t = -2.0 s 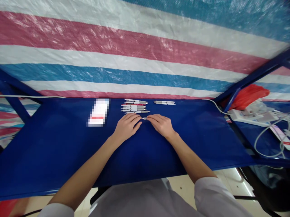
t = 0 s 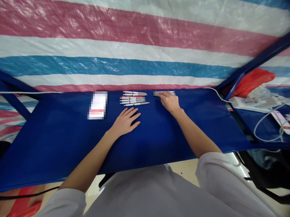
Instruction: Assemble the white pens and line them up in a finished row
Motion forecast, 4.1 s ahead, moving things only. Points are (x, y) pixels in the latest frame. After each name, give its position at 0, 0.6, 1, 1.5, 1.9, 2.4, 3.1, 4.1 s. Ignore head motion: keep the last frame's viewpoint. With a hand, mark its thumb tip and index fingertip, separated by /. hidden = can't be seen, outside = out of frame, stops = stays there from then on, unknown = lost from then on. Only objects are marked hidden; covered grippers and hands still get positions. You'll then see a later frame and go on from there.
white pen barrel: (135, 104) (135, 104) (135, 104) (137, 104) (139, 106) (140, 106) (141, 108) (142, 107)
left hand: (139, 122)/(141, 114) (135, 122)/(137, 114) (134, 120)/(136, 114) (137, 107)/(139, 105) (137, 107)/(139, 105) (137, 108)/(139, 106) (143, 107)/(144, 105) (145, 111)/(144, 107)
right hand: (162, 97)/(156, 96) (142, 119)/(139, 112) (142, 118)/(139, 113) (142, 118)/(140, 113) (143, 118)/(140, 113) (144, 115)/(141, 110) (150, 97)/(151, 96) (148, 98)/(150, 98)

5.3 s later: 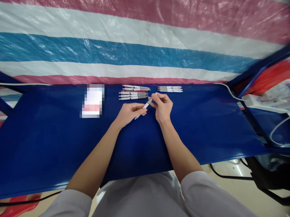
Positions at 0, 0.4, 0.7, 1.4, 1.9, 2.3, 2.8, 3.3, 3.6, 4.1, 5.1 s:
white pen barrel: (144, 108) (143, 108) (143, 111) (143, 115) (144, 110) (146, 108) (144, 113) (144, 110) (142, 111) (144, 110) (141, 112)
left hand: (147, 110)/(148, 106) (146, 110)/(147, 108) (146, 110)/(147, 111) (147, 114)/(149, 116) (148, 112)/(146, 107) (150, 113)/(148, 108) (148, 113)/(148, 113) (148, 110)/(148, 107) (146, 110)/(147, 109) stops
right hand: (153, 94)/(156, 96) (152, 94)/(153, 93) (151, 95)/(152, 94) (151, 96)/(154, 97) (151, 94)/(154, 95) (153, 93)/(156, 94) (150, 94)/(152, 94) (152, 93)/(154, 92) (151, 93)/(152, 91) (152, 93)/(154, 91) (152, 94)/(152, 94)

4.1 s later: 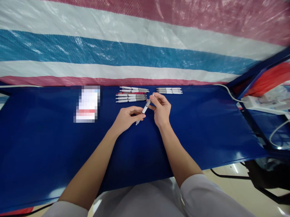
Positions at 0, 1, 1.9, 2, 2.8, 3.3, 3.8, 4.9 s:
left hand: (147, 116)/(145, 111) (144, 114)/(145, 113) (145, 114)/(147, 117) (145, 114)/(146, 114) (145, 116)/(145, 112) (144, 114)/(145, 112) (145, 115)/(146, 117) (145, 116)/(146, 112)

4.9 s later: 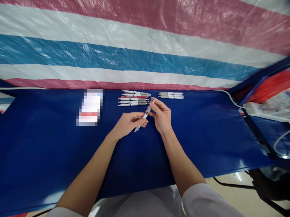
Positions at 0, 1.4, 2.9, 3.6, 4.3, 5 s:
white pen barrel: (142, 121) (134, 119) (134, 118) (134, 125) (136, 123) (133, 117)
thin black ink refill: hidden (137, 103) (140, 103) (143, 114) (144, 112) (156, 108)
left hand: (147, 120)/(148, 116) (137, 114)/(140, 107) (139, 114)/(139, 107) (141, 122)/(142, 115) (141, 120)/(143, 118) (135, 113)/(135, 111)
right hand: (150, 104)/(151, 98) (147, 110)/(143, 108) (151, 103)/(149, 100) (147, 108)/(146, 106) (146, 109)/(147, 106) (164, 100)/(163, 96)

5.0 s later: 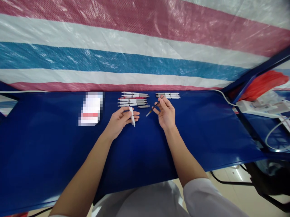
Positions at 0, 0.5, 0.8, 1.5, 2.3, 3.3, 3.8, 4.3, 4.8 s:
thin black ink refill: (154, 107) (147, 111) stops
left hand: (134, 112)/(133, 110) (131, 110)/(129, 107) (132, 110)/(129, 107) (137, 113)/(133, 109) (137, 114)/(133, 111) (133, 110)/(128, 105) stops
right hand: (160, 99)/(160, 96) (150, 103)/(149, 100) (150, 103)/(149, 100) (152, 102)/(151, 99) (150, 103)/(150, 100) (150, 107)/(147, 104) (150, 109)/(147, 106) (152, 103)/(152, 100) (152, 103)/(151, 100)

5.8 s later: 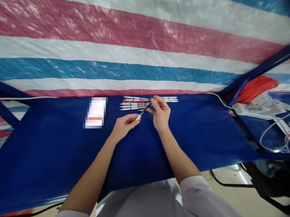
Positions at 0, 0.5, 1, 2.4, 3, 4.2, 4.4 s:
white pen barrel: (137, 119) (137, 121) (136, 123) (129, 118) stops
thin black ink refill: (145, 110) (142, 113) (141, 112) (130, 105) (131, 106) stops
left hand: (141, 121)/(140, 116) (141, 121)/(141, 118) (140, 121)/(142, 120) (131, 115)/(133, 113) stops
right hand: (152, 100)/(154, 98) (144, 107)/(145, 106) (142, 109)/(143, 108) (147, 113)/(142, 112) (147, 111)/(143, 111) (143, 111)/(143, 106) (144, 110)/(145, 106)

